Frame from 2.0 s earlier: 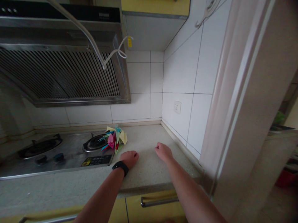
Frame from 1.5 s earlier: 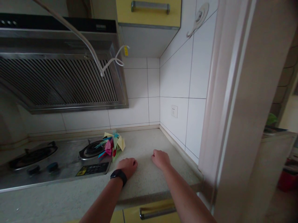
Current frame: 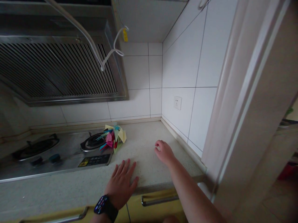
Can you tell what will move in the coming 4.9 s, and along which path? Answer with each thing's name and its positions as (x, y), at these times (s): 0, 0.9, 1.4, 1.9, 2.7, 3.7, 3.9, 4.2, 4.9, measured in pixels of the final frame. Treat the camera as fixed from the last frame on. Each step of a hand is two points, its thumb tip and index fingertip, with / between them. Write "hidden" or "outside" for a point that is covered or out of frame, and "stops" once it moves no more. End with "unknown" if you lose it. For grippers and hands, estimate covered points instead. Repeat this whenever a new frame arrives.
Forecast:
left hand: (136, 179)/(136, 163) (140, 186)/(138, 166) (132, 204)/(139, 167) (132, 198)/(139, 167) (122, 198)/(139, 167) (123, 199)/(139, 167) (122, 200)/(138, 167) (127, 195)/(138, 167) (126, 195)/(140, 166)
right hand: (156, 149)/(156, 147) (152, 180)/(155, 161) (166, 188)/(156, 163) (167, 190)/(155, 163) (169, 191)/(153, 164) stops

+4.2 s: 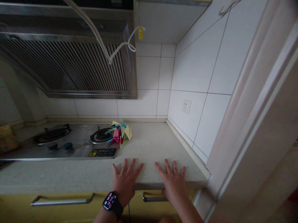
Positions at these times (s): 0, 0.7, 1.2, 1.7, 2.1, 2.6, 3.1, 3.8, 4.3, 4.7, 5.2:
left hand: (130, 188)/(143, 164) (129, 188)/(144, 164) (127, 190)/(145, 165) (131, 188)/(144, 166) (128, 189)/(144, 165) (132, 189)/(144, 165) (131, 188)/(144, 165) (131, 188)/(144, 165) (142, 202)/(144, 165) (145, 184)/(144, 165) (144, 189)/(144, 165)
right hand: (169, 190)/(157, 163) (171, 190)/(155, 163) (170, 189)/(154, 164) (170, 189)/(154, 164) (171, 189)/(155, 164) (171, 186)/(154, 164) (172, 185)/(155, 164) (171, 189)/(155, 164) (164, 197)/(154, 164) (153, 183)/(155, 164) (155, 187)/(155, 164)

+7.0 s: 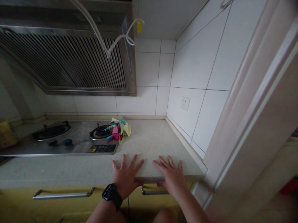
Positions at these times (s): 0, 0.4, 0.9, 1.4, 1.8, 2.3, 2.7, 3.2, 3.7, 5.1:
left hand: (145, 184)/(144, 160) (143, 187)/(144, 160) (138, 193)/(143, 161) (138, 195)/(143, 161) (140, 194)/(143, 161) (139, 191)/(144, 160) (136, 190)/(144, 160) (136, 189)/(144, 160) (134, 187)/(144, 160) (140, 185)/(143, 160)
right hand: (163, 184)/(154, 161) (163, 184)/(153, 160) (167, 185)/(153, 160) (171, 182)/(153, 161) (175, 183)/(153, 165) (172, 182)/(154, 166) (172, 182)/(154, 166) (169, 183)/(157, 161) (165, 182)/(157, 162) (164, 174)/(158, 162)

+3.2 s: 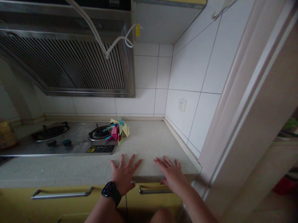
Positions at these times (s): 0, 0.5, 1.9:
right hand: (166, 182)/(154, 160) (162, 181)/(154, 162) (161, 173)/(155, 162)

